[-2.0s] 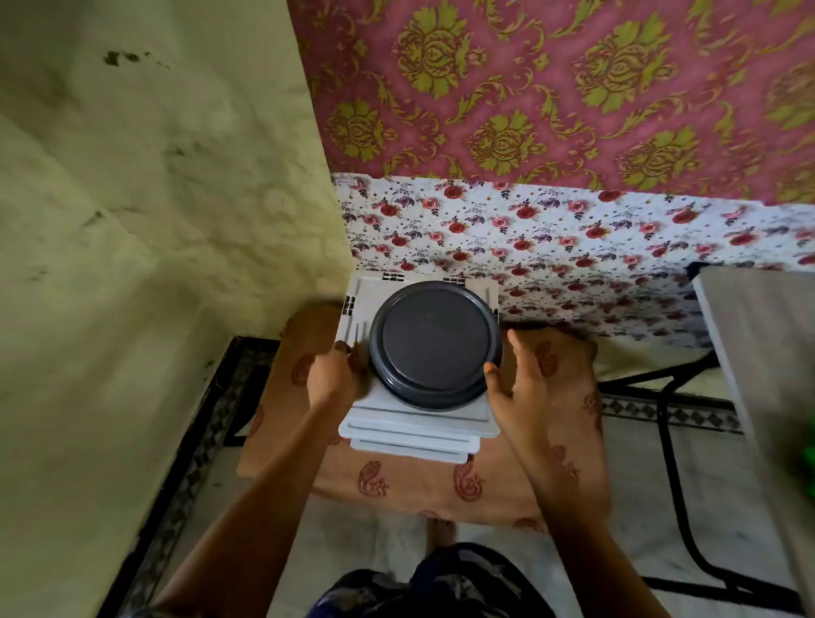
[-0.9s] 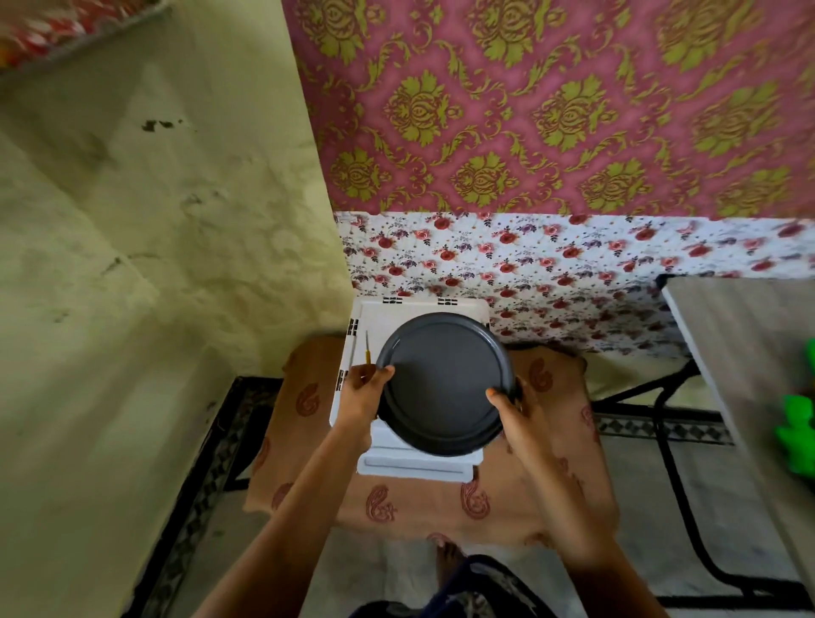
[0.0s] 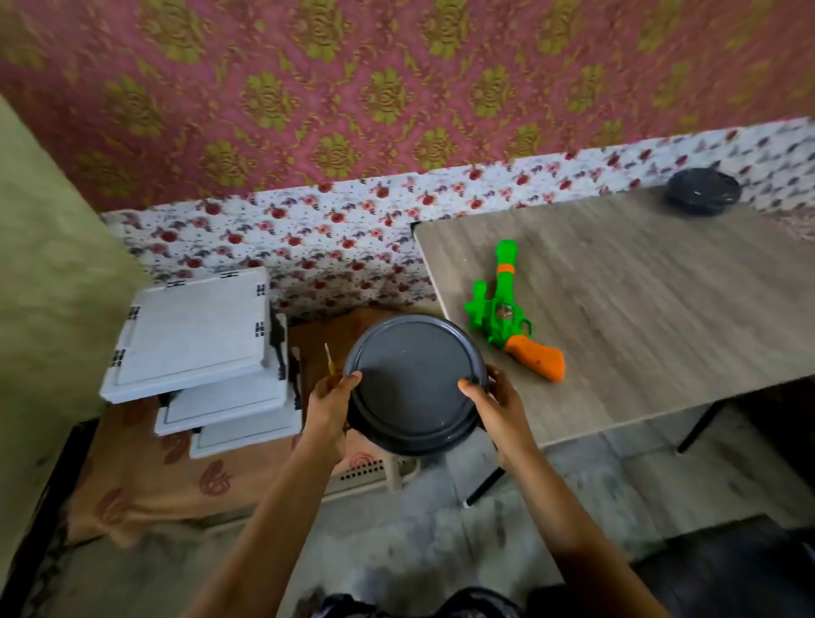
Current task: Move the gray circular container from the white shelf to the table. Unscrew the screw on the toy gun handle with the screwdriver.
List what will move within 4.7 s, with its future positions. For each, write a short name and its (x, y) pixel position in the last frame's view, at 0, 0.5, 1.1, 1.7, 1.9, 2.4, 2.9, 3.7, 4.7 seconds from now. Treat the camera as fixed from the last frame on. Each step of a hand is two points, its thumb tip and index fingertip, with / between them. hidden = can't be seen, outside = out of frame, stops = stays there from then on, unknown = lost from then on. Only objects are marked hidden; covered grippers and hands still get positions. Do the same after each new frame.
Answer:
gray round lidded container: (415, 385) (503, 345) (550, 295) (658, 261) (675, 250) (657, 216) (630, 200) (637, 203) (637, 203)
small yellow screwdriver: (331, 367) (425, 323) (477, 280) (596, 263) (618, 247) (605, 217) (585, 202) (625, 246) (650, 323)
left hand: (359, 373)/(357, 373) (451, 333)/(447, 336) (502, 287)/(492, 292) (612, 267)/(617, 268) (633, 252)/(638, 252) (620, 217)/(621, 219) (599, 199)/(594, 205) (631, 255)/(634, 254) (652, 335)/(654, 329)
right hand: (456, 379)/(468, 366) (547, 348)/(554, 336) (596, 288)/(602, 282) (696, 246)/(685, 246) (716, 240)/(704, 242) (699, 209)/(688, 211) (668, 191)/(661, 196) (679, 259)/(671, 245) (712, 326)/(703, 302)

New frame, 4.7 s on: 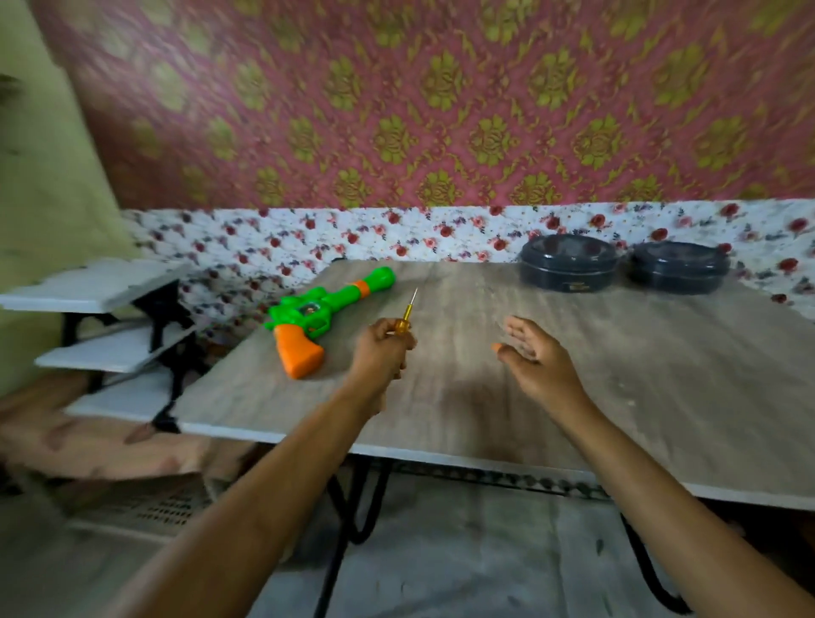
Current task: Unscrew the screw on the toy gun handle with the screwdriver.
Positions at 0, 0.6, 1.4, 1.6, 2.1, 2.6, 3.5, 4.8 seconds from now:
small yellow screwdriver: (405, 319) (270, 309) (404, 276) (450, 261) (457, 267) (452, 278) (474, 293) (487, 298)
green and orange toy gun: (312, 310) (311, 309) (452, 267) (506, 252) (515, 262) (539, 256) (543, 247) (542, 249)
left hand: (410, 339)/(414, 331) (297, 301)/(268, 307) (442, 293)/(435, 282) (491, 277)/(484, 259) (493, 275)/(491, 260) (450, 283)/(457, 278) (479, 291)/(467, 267) (489, 299)/(487, 280)
right hand: (492, 342)/(499, 315) (352, 301)/(363, 288) (488, 313)/(492, 303) (512, 308)/(507, 295) (478, 321)/(481, 304) (502, 314)/(506, 299) (515, 304)/(510, 297) (516, 301)/(509, 293)

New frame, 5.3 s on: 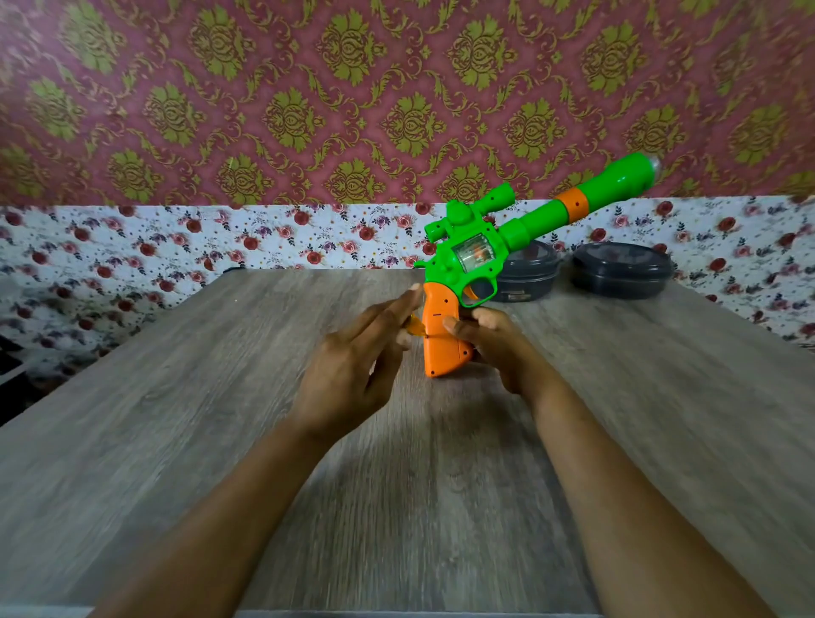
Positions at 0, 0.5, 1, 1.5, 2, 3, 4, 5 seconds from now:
small yellow screwdriver: (413, 326) (400, 325) (403, 322) (397, 318) (386, 323) (389, 328) (401, 322) (400, 322)
green and orange toy gun: (475, 251) (465, 252) (458, 253) stops
left hand: (404, 328)/(417, 283) (408, 319)/(383, 299) (393, 309)/(394, 285) (382, 300)/(386, 269) (404, 315)/(373, 299) (410, 324)/(388, 301) (408, 320)/(419, 289) (391, 309)/(407, 274)
right hand: (445, 319)/(437, 308) (438, 322)/(429, 309) (433, 322)/(426, 307) (432, 322)/(423, 309) (431, 325)/(421, 307) (432, 325)/(423, 310) stops

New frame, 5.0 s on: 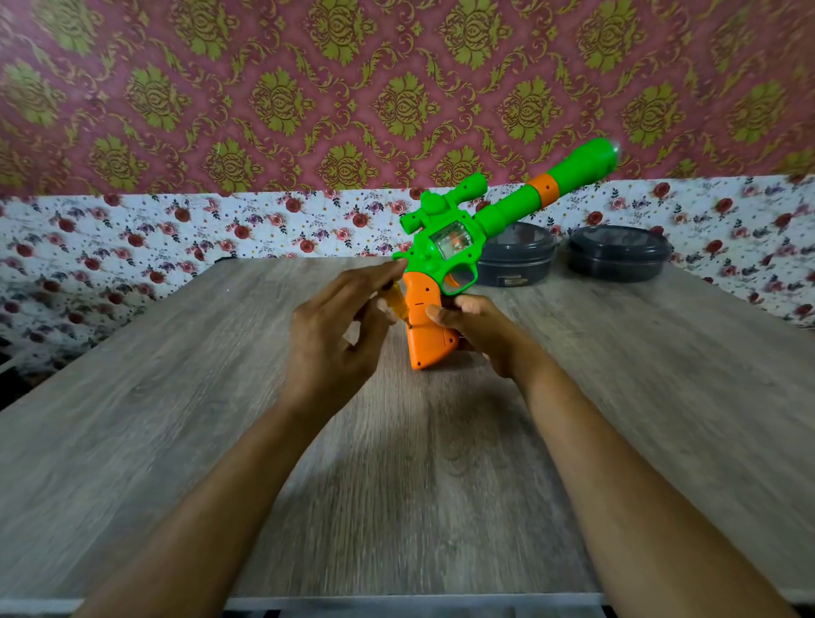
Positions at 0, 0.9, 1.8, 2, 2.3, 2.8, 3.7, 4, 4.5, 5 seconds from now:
left hand: (385, 292)/(400, 255) (382, 295)/(397, 252) (372, 289)/(390, 250) (389, 294)/(394, 256) (411, 308)/(377, 291) (372, 286)/(388, 253) (381, 284)/(374, 269) (386, 288)/(379, 277) stops

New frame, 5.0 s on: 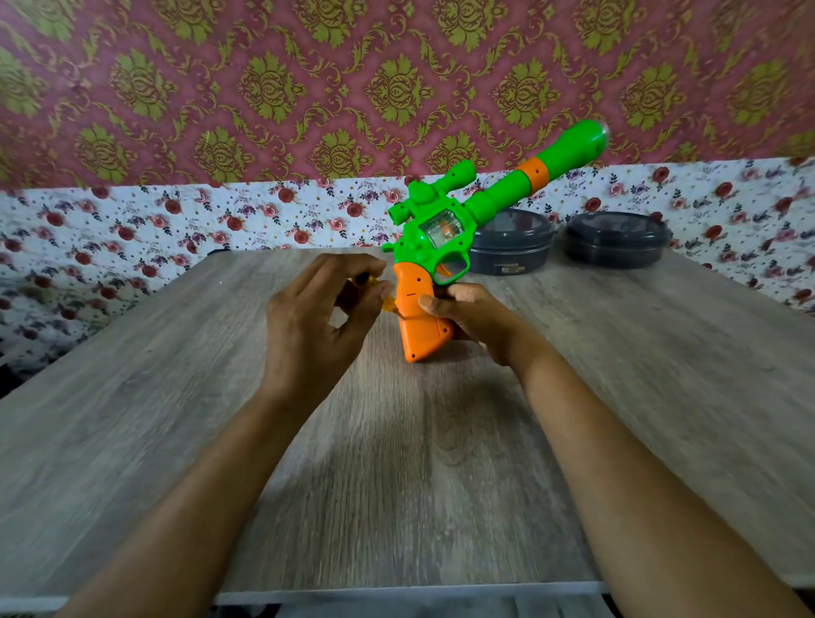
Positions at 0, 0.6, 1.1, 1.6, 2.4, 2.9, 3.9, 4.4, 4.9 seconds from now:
left hand: (379, 279)/(375, 266) (385, 280)/(390, 263) (385, 282)/(395, 254) (391, 280)/(394, 253) (406, 293)/(386, 263) (380, 277)/(382, 248) (401, 289)/(366, 281) (369, 277)/(378, 229) (395, 283)/(357, 264)

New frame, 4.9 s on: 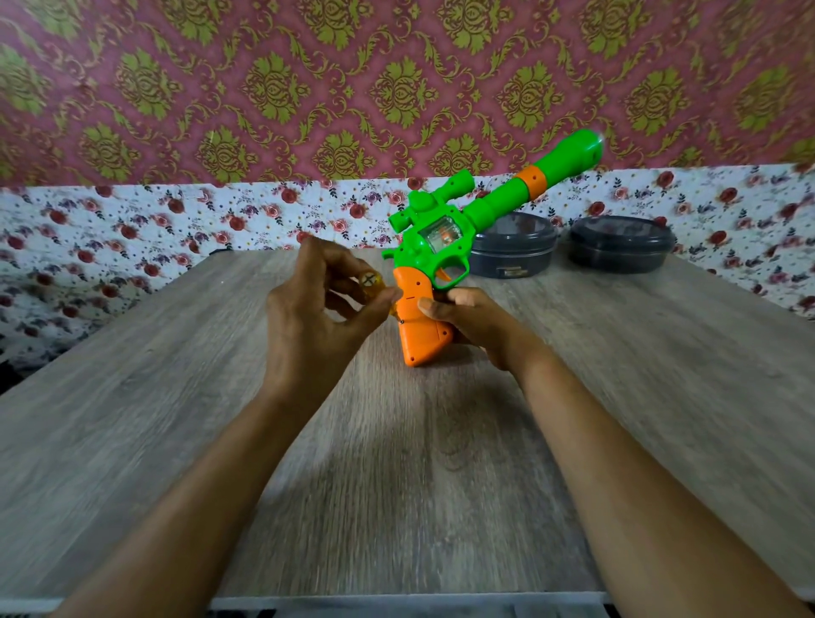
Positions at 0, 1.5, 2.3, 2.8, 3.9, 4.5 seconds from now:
left hand: (398, 285)/(359, 265) (392, 279)/(366, 267) (389, 276)/(372, 254) (373, 269)/(385, 242) (359, 268)/(375, 231) (384, 272)/(357, 255)

